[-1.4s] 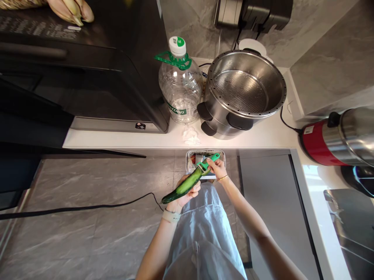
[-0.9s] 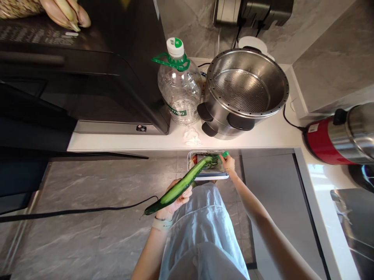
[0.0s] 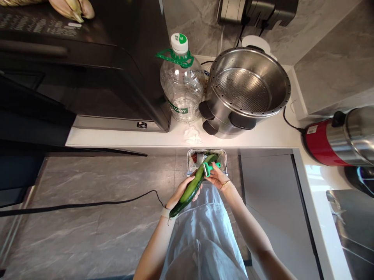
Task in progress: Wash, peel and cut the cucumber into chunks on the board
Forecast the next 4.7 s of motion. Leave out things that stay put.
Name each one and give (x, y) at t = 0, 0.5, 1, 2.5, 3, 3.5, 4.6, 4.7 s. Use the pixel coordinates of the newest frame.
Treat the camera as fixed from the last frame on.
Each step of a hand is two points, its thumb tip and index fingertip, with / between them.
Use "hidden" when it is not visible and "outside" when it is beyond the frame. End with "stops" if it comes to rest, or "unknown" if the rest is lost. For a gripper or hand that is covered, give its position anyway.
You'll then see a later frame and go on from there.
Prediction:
long green cucumber: (192, 189) (196, 183) (187, 188) (188, 188) (181, 192) (178, 189) (195, 188) (194, 188)
green vegetable peeler: (211, 168) (201, 185) (215, 160) (198, 181) (216, 158) (221, 161) (199, 193) (198, 192)
left hand: (195, 177)/(201, 183) (196, 178)/(199, 178) (191, 178)/(196, 187) (190, 180)/(193, 184) (184, 184)/(190, 192) (180, 180)/(186, 186) (199, 193)/(201, 182) (200, 194)/(202, 182)
right hand: (212, 162)/(210, 167) (202, 178)/(202, 186) (213, 156)/(216, 164) (197, 174)/(199, 187) (213, 154)/(216, 161) (219, 160)/(219, 162) (200, 187)/(200, 195) (198, 186)/(199, 194)

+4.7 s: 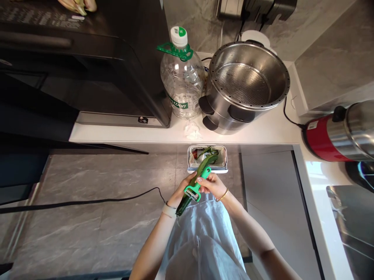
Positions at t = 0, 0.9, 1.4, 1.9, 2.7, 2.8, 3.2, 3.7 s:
long green cucumber: (194, 180) (180, 185) (183, 185) (194, 177) (179, 186) (180, 186) (184, 185) (188, 184)
green vegetable peeler: (198, 184) (221, 153) (221, 155) (199, 180) (221, 155) (222, 156) (220, 152) (198, 173)
left hand: (200, 186)/(201, 175) (181, 177)/(185, 188) (185, 175)/(189, 184) (199, 175)/(200, 176) (182, 177)/(186, 185) (182, 178)/(187, 184) unknown
right hand: (198, 178)/(199, 186) (218, 151)/(219, 156) (219, 155)/(220, 157) (200, 174)/(202, 181) (222, 155)/(220, 152) (223, 155)/(221, 152) (221, 152)/(221, 151) (198, 168)/(200, 175)

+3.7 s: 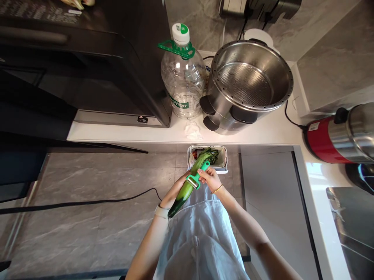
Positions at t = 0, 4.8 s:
green vegetable peeler: (199, 174) (196, 186)
right hand: (199, 169)/(201, 176) (198, 179)/(197, 184)

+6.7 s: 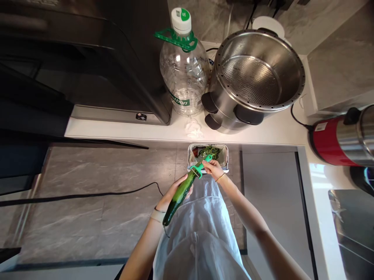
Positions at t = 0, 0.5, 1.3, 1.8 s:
green vegetable peeler: (202, 165) (215, 156) (203, 166) (219, 154)
right hand: (203, 162)/(206, 168) (214, 153)/(219, 160) (205, 162)/(205, 167) (217, 152)/(219, 157)

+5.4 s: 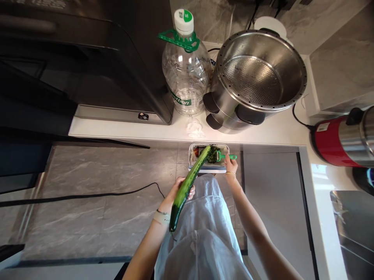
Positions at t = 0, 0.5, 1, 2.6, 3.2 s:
green vegetable peeler: (226, 157) (203, 171) hidden (208, 174) hidden
right hand: (227, 155)/(225, 158) (205, 165)/(203, 169) unknown

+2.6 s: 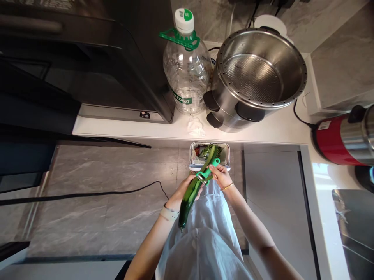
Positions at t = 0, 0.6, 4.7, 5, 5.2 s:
long green cucumber: (195, 187) (186, 189) hidden (187, 185) (182, 185)
green vegetable peeler: (209, 171) hidden (213, 162) (218, 154) (221, 152)
left hand: (199, 174)/(202, 182) (191, 182)/(195, 188) unknown

